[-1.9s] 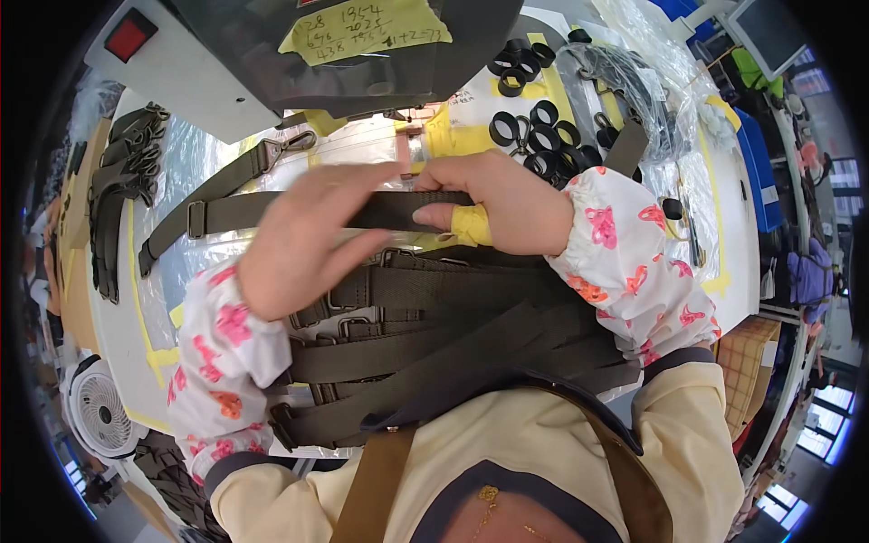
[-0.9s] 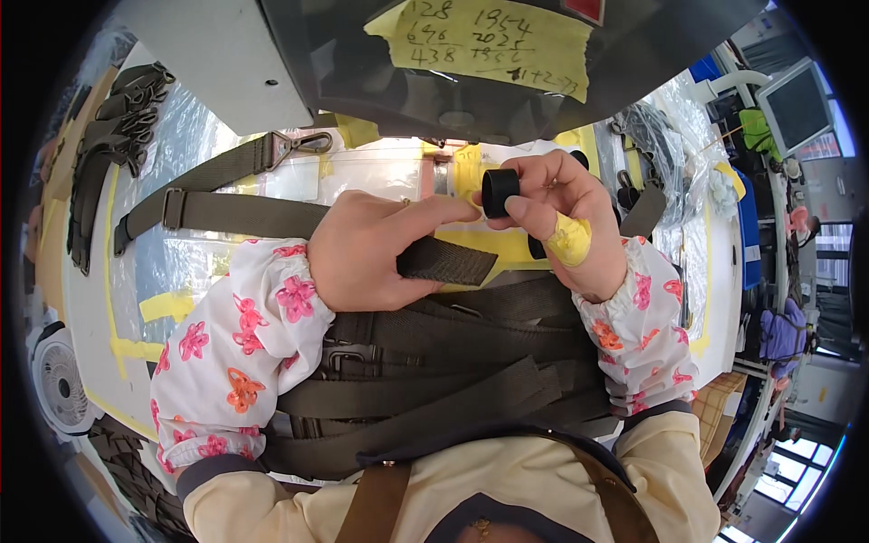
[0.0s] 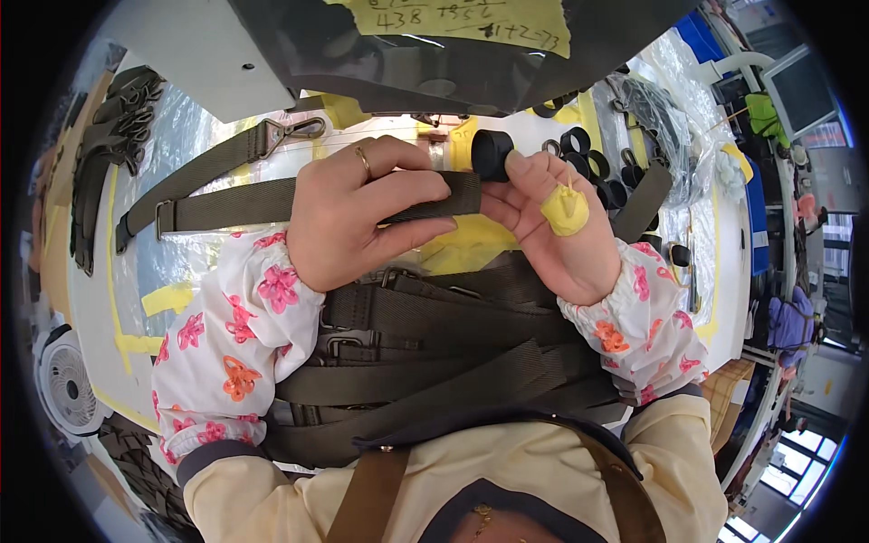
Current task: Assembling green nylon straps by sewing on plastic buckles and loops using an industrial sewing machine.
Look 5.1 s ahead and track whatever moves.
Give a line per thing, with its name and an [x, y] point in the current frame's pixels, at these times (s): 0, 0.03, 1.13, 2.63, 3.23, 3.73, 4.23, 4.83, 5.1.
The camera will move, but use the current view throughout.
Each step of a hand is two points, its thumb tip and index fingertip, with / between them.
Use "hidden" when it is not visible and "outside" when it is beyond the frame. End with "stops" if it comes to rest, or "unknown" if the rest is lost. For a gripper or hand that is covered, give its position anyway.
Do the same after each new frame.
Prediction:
green nylon strap: [312, 200] [311, 200] [367, 198] [303, 203] [299, 201] [308, 213] [314, 220] [308, 215] [367, 161]
black keeper loop: [492, 155] [489, 156] hidden [203, 218] [224, 211] [231, 215] [237, 218] [234, 217] [245, 195]
metal snap hook: hidden hidden hidden [511, 174] [476, 245] hidden hidden [480, 236] [523, 222]
left hand: [437, 227]/[435, 186] [436, 221]/[436, 185] [239, 206]/[237, 178] [433, 175]/[418, 165] [466, 218]/[453, 195] [430, 190]/[436, 161] [431, 193]/[430, 175] [444, 190]/[443, 171] [440, 225]/[447, 206]
right hand: [530, 152]/[511, 160] [527, 156]/[508, 163] [498, 221]/[488, 192] [483, 180]/[495, 169] [455, 184]/[457, 198] [461, 173]/[453, 212] [461, 171]/[451, 208] [459, 171]/[460, 183] [480, 134]/[454, 162]

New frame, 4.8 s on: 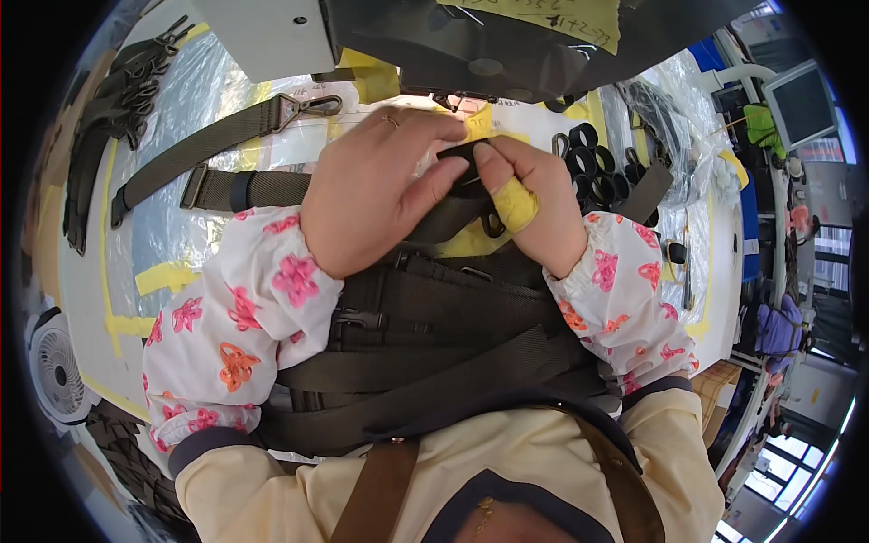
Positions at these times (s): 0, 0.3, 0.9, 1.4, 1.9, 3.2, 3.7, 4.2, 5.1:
green nylon strap: [319, 191] [383, 144] [400, 118] [395, 132] [355, 136] [308, 141] [317, 132] [306, 130] [298, 111]
black keeper loop: [242, 190] [253, 169] [266, 153] [261, 160] [224, 180] [221, 163] [225, 158] [224, 151] [230, 127]
metal snap hook: [492, 221] [533, 211] [514, 148] [510, 143] hidden hidden hidden hidden hidden
left hand: [461, 174]/[461, 154] [451, 209]/[460, 191] [421, 150]/[451, 138] [426, 174]/[445, 143] [424, 180]/[438, 159] [407, 156]/[442, 146] [408, 157]/[430, 137] [386, 155]/[423, 133] [398, 133]/[427, 116]
right hand: [475, 156]/[474, 169] [497, 122]/[468, 148] [465, 158]/[484, 114] [468, 159]/[470, 113] [474, 166]/[461, 139] [483, 177]/[468, 151] [491, 175]/[471, 147] [495, 171]/[473, 145] [488, 149]/[470, 123]

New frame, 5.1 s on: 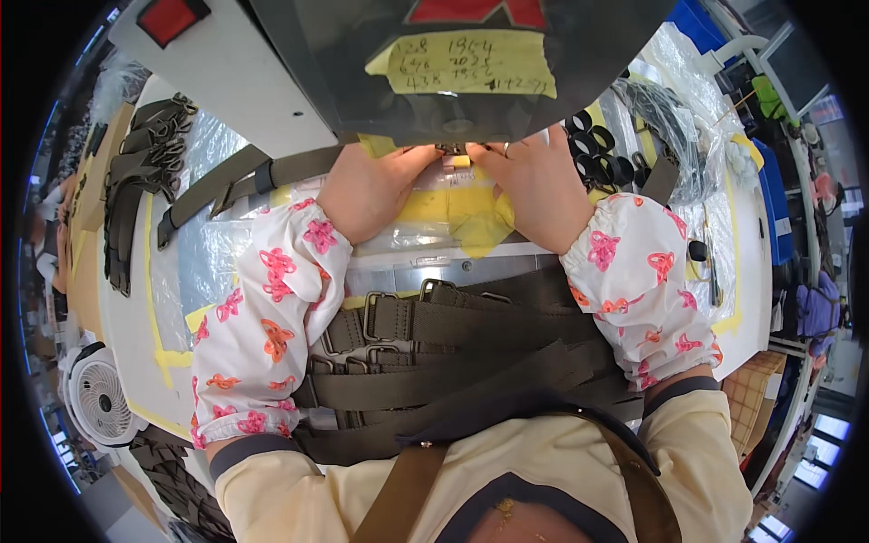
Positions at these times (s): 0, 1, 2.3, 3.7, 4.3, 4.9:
green nylon strap: [320, 163] [321, 177] [336, 181] [239, 180] stops
green nylon strap: hidden hidden hidden [416, 250] [368, 232] [361, 226]
black keeper loop: [263, 176] [259, 195] [247, 198] hidden [179, 219] [179, 219]
metal snap hook: hidden hidden [485, 161] [325, 152] stops
left hand: [415, 168]/[439, 150] [429, 189]/[441, 181] [237, 211]/[243, 177] [262, 245]/[289, 207] [468, 236]/[477, 187] [459, 245]/[472, 210]
right hand: [499, 173]/[479, 151] [506, 196]/[480, 172] [510, 182]/[491, 166] [544, 281]/[544, 235] [494, 240]/[495, 197] [617, 161]/[620, 155]

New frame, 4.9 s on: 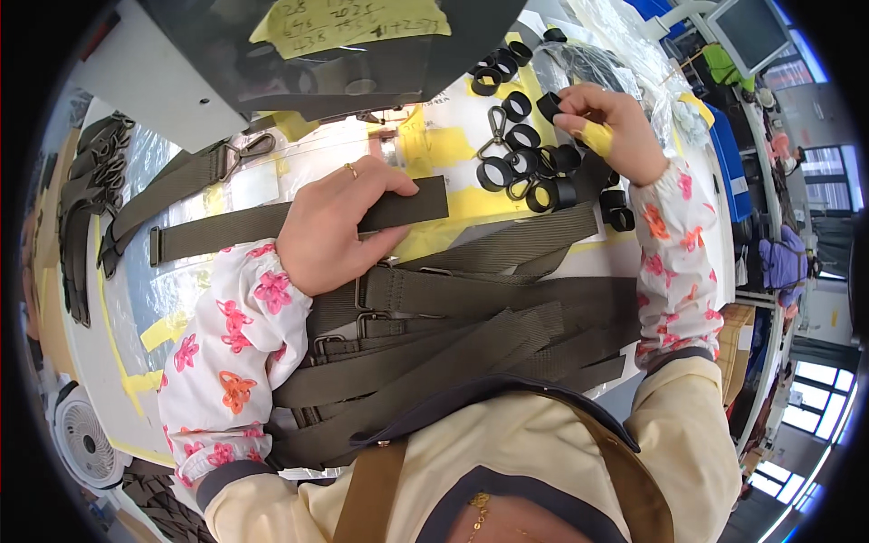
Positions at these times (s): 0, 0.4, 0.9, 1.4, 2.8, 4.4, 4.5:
black keeper loop: [550, 107] [483, 152] [481, 163] [483, 187] [437, 199] [178, 240] [177, 246]
left hand: [395, 227]/[403, 190] [394, 215]/[400, 188] [413, 237]/[416, 184] [402, 251]/[423, 203] [400, 214]/[433, 173] [395, 195]/[386, 188] [395, 194]/[386, 187]
right hand: [555, 124]/[558, 118] [499, 172]/[496, 165] [499, 181]/[498, 173] [500, 198]/[504, 178] [452, 199]/[418, 194] [588, 89]/[587, 76] [587, 88]/[587, 75]

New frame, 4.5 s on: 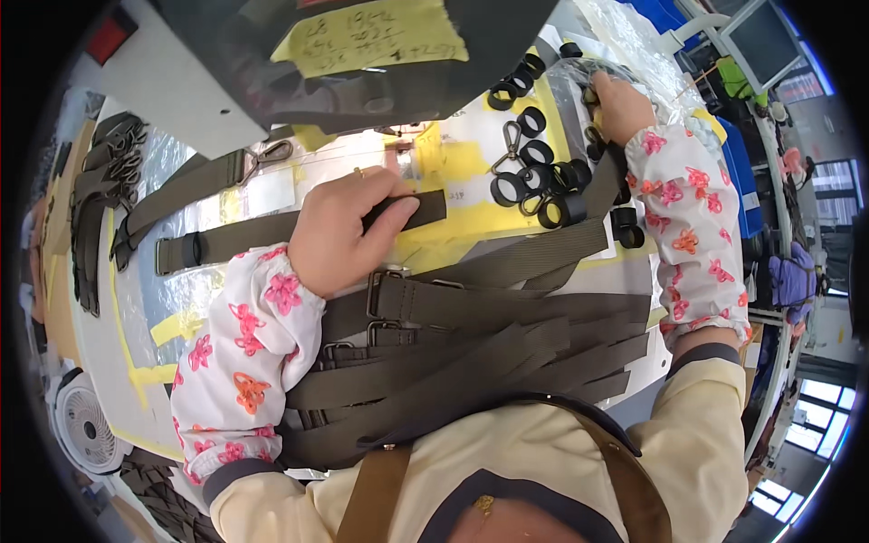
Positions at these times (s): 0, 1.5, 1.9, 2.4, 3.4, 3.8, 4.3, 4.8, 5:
green nylon strap: [296, 228] [298, 229] [302, 237] [300, 244] [332, 192] [318, 165] [332, 159] [304, 178] [294, 176]
black keeper loop: [191, 250] [209, 243] [227, 243] [227, 252] [230, 234] [228, 228] [243, 215] [215, 237] [211, 233]
metal snap hook: hidden [447, 231] [464, 249] [471, 239] [487, 220] [463, 198] [466, 147] [454, 152] [449, 153]
left hand: [410, 208]/[401, 200] [418, 214]/[420, 184] [406, 198]/[409, 171] [406, 208]/[412, 185] [404, 213]/[413, 186] [388, 193]/[399, 169] [379, 197]/[406, 167] [395, 201]/[408, 177] [387, 203]/[395, 183]
right hand: [601, 103]/[600, 90] [430, 174]/[433, 205] [430, 185]/[435, 221] [430, 182]/[427, 216] [444, 140]/[423, 174] [435, 161]/[434, 156] [434, 164]/[443, 132] [434, 179]/[418, 151] [440, 181]/[416, 158]

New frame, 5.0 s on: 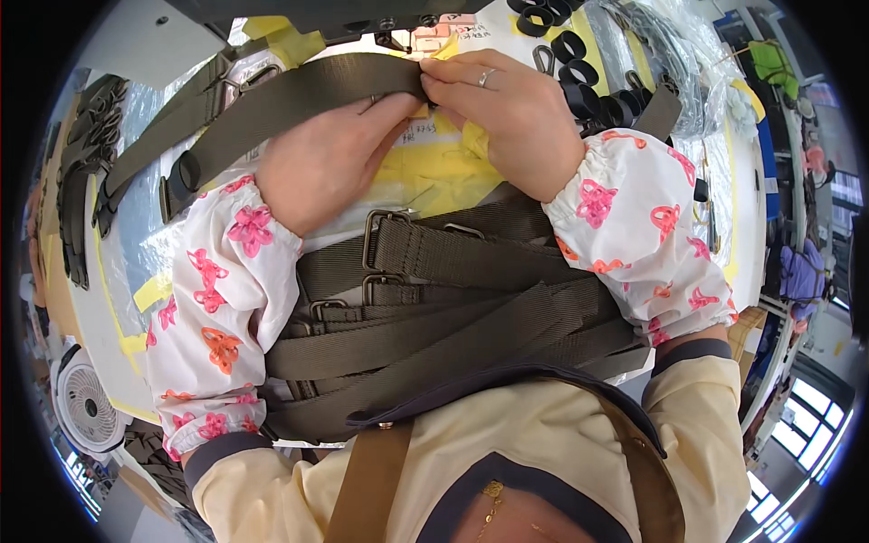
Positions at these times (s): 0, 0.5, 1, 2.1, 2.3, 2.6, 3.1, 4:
green nylon strap: [282, 103] [262, 119] [263, 122] [251, 119] [258, 113] [263, 95] [258, 88] [248, 115]
black keeper loop: [185, 176] [184, 156] [181, 152] [191, 145] [199, 137] [206, 119] [204, 111] [180, 142]
left hand: [393, 132]/[405, 110] [383, 118]/[396, 93] [384, 122]/[406, 93] [374, 108]/[395, 83] [371, 110]/[400, 83] [370, 94]/[404, 72] [386, 88]/[402, 64] [368, 117]/[385, 105]
right hand: [459, 108]/[431, 79] [463, 118]/[439, 83] [459, 120]/[445, 102] [473, 109]/[451, 87] [487, 106]/[449, 82] [496, 96]/[451, 66] [489, 91]/[443, 57] [472, 123]/[436, 93]

